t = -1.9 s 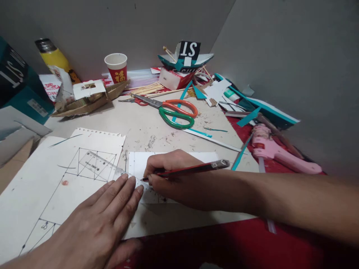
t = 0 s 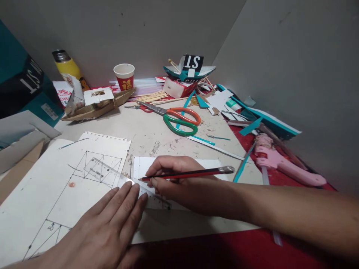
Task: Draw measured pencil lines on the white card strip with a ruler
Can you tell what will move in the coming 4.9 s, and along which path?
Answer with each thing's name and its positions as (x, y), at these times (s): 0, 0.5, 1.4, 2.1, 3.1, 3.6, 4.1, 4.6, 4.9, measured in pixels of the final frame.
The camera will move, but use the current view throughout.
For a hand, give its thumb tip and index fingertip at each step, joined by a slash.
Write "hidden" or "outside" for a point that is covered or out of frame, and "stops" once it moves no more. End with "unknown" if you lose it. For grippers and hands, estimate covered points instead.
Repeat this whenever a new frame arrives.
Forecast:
red and black pencil: (186, 175) (178, 172) (173, 169) (174, 167) (180, 170) (181, 172) (175, 171) (184, 175) (190, 180)
right hand: (152, 186)/(148, 184) (147, 180)/(145, 182) (147, 179)/(145, 182) (148, 178)/(146, 182) (154, 180)/(151, 185) (154, 181)/(152, 187) (147, 179)/(145, 185) (155, 184)/(154, 191) (159, 186)/(156, 194)

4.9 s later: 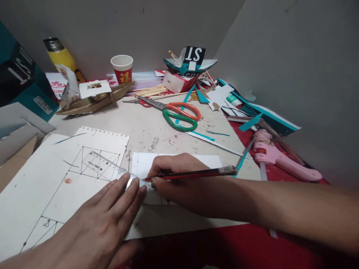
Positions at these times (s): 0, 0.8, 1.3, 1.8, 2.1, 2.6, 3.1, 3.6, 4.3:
red and black pencil: (190, 176) (208, 188) (221, 196) (235, 202) (265, 203) (259, 195) (302, 182) (218, 191) (238, 196)
clear plastic ruler: (126, 175) (126, 175) (126, 175) (127, 175) (127, 175) (121, 187) (114, 191) (114, 192) hidden
left hand: (137, 236)/(145, 191) (139, 238)/(144, 192) (139, 236)/(144, 192) (137, 236)/(143, 192) (141, 235)/(144, 191) (139, 237)/(140, 206) (129, 234)/(142, 211) (136, 232)/(148, 209) unknown
right hand: (158, 182)/(155, 190) (170, 187)/(164, 199) (178, 194)/(175, 207) (184, 196)/(179, 209) (194, 195)/(185, 207) (191, 174)/(178, 175) (199, 183)/(188, 184) (169, 192)/(169, 194) (170, 182)/(163, 184)

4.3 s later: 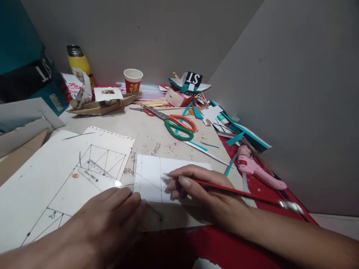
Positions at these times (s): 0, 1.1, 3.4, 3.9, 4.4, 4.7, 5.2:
red and black pencil: (229, 191) (230, 164) (258, 172) (259, 198) (286, 201) (226, 185) (196, 178)
clear plastic ruler: hidden (126, 196) (216, 208) (211, 211) (213, 185) (188, 183) (181, 185)
white card strip: (175, 179) (188, 199) (172, 196) (172, 196) (169, 195) (168, 195) (168, 198)
right hand: (175, 179)/(167, 182) (184, 162)/(188, 161) (211, 163)/(208, 164) (208, 186)/(200, 192) (214, 174)/(195, 163) (185, 166)/(172, 158) (170, 162)/(160, 157)

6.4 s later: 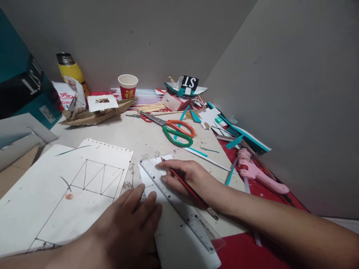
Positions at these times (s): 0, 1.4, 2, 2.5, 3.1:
red and black pencil: (188, 188) (203, 211) (184, 217) (191, 207) (191, 219)
clear plastic ruler: (178, 200) (151, 134) (132, 191) (121, 206) (119, 211)
white card strip: (173, 209) (181, 206) (173, 202) (172, 195) (176, 195)
left hand: (163, 259)/(161, 208) (135, 141)/(143, 137) (129, 183)/(131, 184) (124, 199)/(125, 202) (130, 237)/(140, 220)
right hand: (162, 178)/(155, 173) (180, 226)/(186, 172) (183, 250)/(176, 182) (198, 221)/(172, 184) (184, 241)/(180, 237)

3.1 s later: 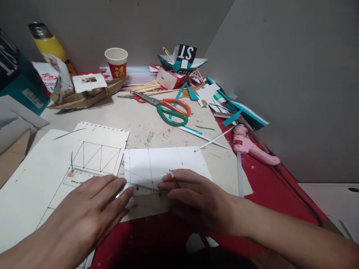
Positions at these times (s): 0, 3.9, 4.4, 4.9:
red and black pencil: (179, 188) (173, 198) (171, 197) (178, 209)
clear plastic ruler: (112, 185) (108, 214) (104, 219) (103, 218)
right hand: (172, 206)/(168, 203) (172, 211)/(160, 205) stops

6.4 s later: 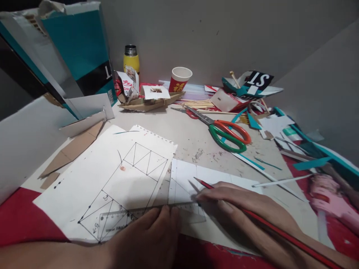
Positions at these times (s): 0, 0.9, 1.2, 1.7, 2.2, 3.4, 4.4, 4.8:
red and black pencil: (261, 220) (241, 227) (240, 227) (247, 246) (239, 245) (238, 242) (227, 232) (224, 226)
clear plastic ruler: (153, 216) (146, 215) (144, 214) (146, 213) (144, 212) (144, 216) (148, 214) (148, 215)
left hand: (174, 243)/(179, 224) (169, 248)/(176, 227) (168, 245)/(176, 229) (169, 246)/(175, 228) (166, 250)/(173, 227) (168, 247)/(174, 229) (171, 242)/(177, 223) (172, 235)/(177, 221)
right hand: (217, 200)/(199, 198) (221, 224)/(211, 192) (221, 225)/(210, 194) (225, 232)/(212, 214) (221, 231)/(206, 214) (223, 226)/(207, 214) (221, 226)/(198, 214) (221, 230)/(198, 216)

